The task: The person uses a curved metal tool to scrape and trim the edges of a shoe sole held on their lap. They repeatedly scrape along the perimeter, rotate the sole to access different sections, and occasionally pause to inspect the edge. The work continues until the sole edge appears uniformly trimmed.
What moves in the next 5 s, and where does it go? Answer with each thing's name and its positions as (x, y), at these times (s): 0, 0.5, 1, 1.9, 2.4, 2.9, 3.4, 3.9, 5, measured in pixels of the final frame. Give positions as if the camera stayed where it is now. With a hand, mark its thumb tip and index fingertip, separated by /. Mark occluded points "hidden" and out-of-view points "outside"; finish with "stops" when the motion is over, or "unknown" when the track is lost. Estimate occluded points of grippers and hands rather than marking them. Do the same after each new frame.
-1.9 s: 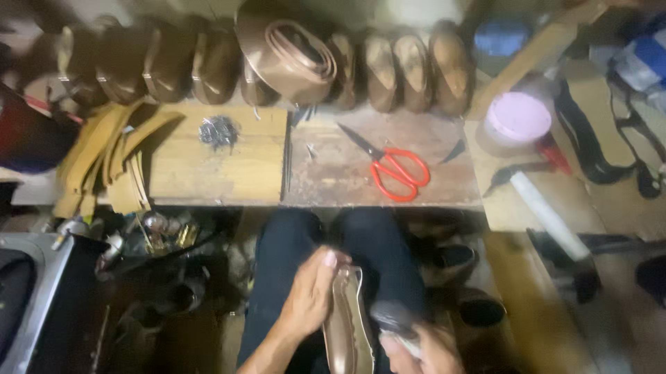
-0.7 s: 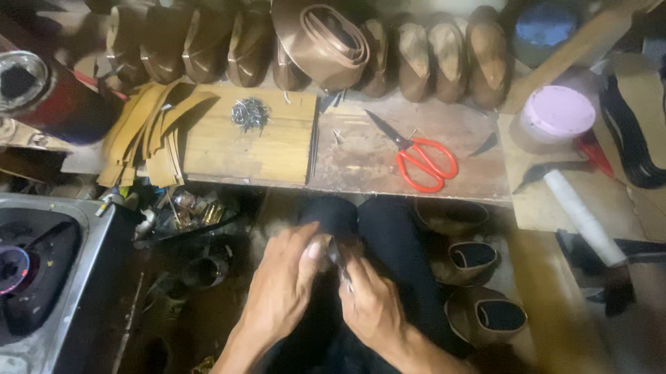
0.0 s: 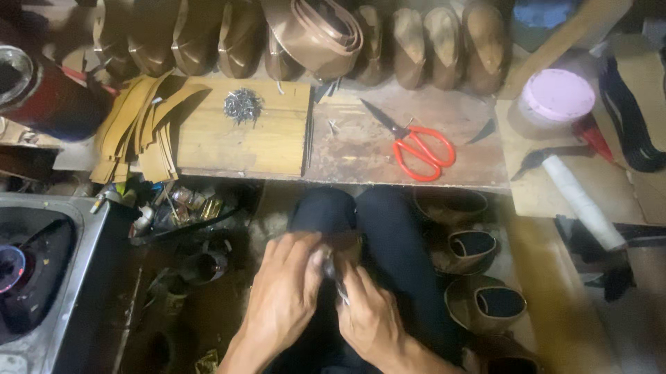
brown shoe on a last: (333, 252) (336, 257) (333, 262) (342, 232) (331, 235) (334, 229) (323, 237) (324, 237) (332, 237)
metal lasting pincers: (336, 277) (338, 286) (340, 300) (377, 342) stops
hammer with white-wrapped handle: (575, 194) (575, 194) (575, 194) (575, 194) (557, 185) (498, 258) (375, 305) (318, 306) (332, 266)
left hand: (319, 259)/(319, 237) (323, 268)/(324, 251) (329, 281)/(332, 261) (310, 263)/(296, 219) (299, 262)/(294, 229) (304, 259)/(286, 215) (295, 268)/(274, 226) (292, 269)/(272, 226) (300, 259)/(284, 222)
right hand: (343, 292)/(341, 256) (345, 304)/(345, 267) (344, 320)/(345, 286) (440, 293)/(439, 262) (540, 189)/(552, 166) (428, 246)/(437, 220) (323, 306)/(317, 282) (294, 293)/(287, 259) (309, 284)/(311, 259)

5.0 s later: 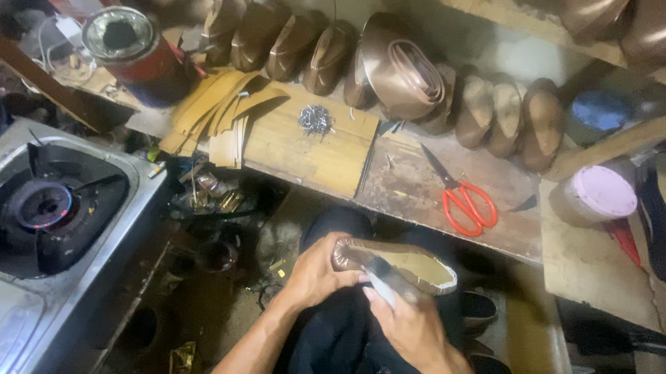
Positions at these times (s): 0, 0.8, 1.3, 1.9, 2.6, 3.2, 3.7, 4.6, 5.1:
brown shoe on a last: (394, 266) (391, 262) (390, 263) (386, 265) (386, 271) (390, 271) (399, 273) (417, 272) (418, 269)
hammer with white-wrapped handle: (390, 293) (393, 294) (402, 351) (391, 289) (389, 300) (442, 328) (418, 313) outside (512, 360)
left hand: (362, 278)/(348, 239) (361, 272)/(347, 237) (357, 277)/(344, 237) (356, 281)/(339, 239) (353, 291)/(337, 245) (360, 292)/(340, 248) (365, 297)/(348, 253) (397, 296)/(402, 249) (400, 293)/(401, 246)
right hand: (370, 305)/(376, 281) (372, 311)/(377, 290) (375, 322)/(377, 295) (375, 314)/(378, 293) (377, 322)/(381, 288) (392, 321)/(391, 303) (402, 323)/(402, 297) (504, 357)/(491, 336) (472, 345)/(469, 320)

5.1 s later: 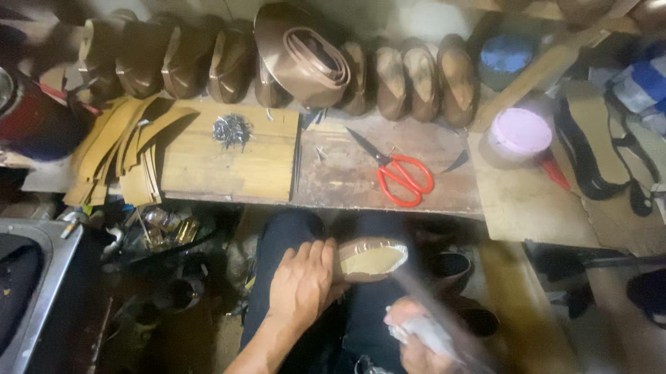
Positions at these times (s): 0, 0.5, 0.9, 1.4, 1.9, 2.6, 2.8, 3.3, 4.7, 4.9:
brown shoe on a last: (352, 260) (350, 259) (351, 259) (350, 258) (343, 264) (359, 313) (363, 321) (347, 263) (332, 259) (332, 259)
hammer with white-wrapped handle: (432, 332) (446, 314) (499, 339) (443, 286) (537, 237) stops
tan sole strip: hidden hidden hidden hidden hidden hidden hidden hidden (142, 122) (232, 202)
left hand: (340, 288)/(329, 242) (340, 287)/(328, 242) (341, 290)/(330, 244) (341, 290)/(330, 248) (325, 297)/(323, 239) (342, 332)/(331, 285) (349, 348)/(356, 298) (327, 290)/(335, 247) (135, 115)/(139, 129) (213, 217)/(219, 207)
right hand: (396, 328)/(391, 303) (408, 307)/(407, 289) (443, 324)/(442, 284) (437, 290)/(427, 286) (518, 241)/(538, 225) (414, 344)/(412, 328) outside/(368, 368) (357, 364)/(356, 353) (363, 296)/(362, 281) (361, 292)/(361, 275)

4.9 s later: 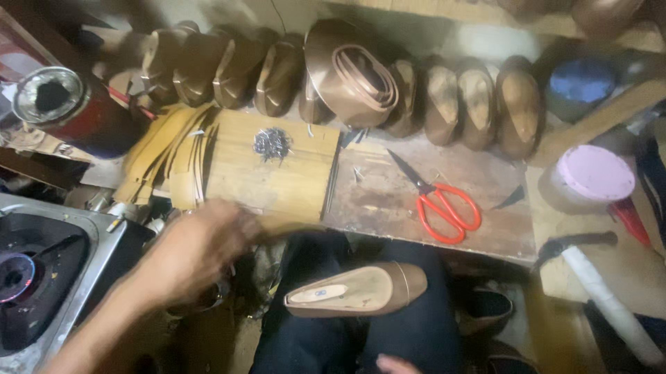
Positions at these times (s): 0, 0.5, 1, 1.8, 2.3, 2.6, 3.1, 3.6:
brown shoe on a last: (356, 290) (356, 290) (359, 282) (364, 305) (361, 309) stops
tan sole strip: (260, 224) (340, 341) (348, 344) (401, 338) (360, 315) (358, 312) (358, 311) (362, 304)
left hand: (239, 239)/(247, 228) (314, 356)/(318, 337) (313, 326)/(322, 287) (300, 287)/(319, 283) (303, 298)/(317, 280) (309, 301)/(317, 279) (314, 305)/(317, 280) (320, 296)/(323, 275)
right hand: (385, 333)/(387, 313) (424, 355)/(422, 337) (386, 365)/(388, 347) (434, 345)/(430, 329) (402, 324)/(407, 311) (397, 324)/(404, 312) (396, 319)/(402, 308) (405, 309)/(420, 300)

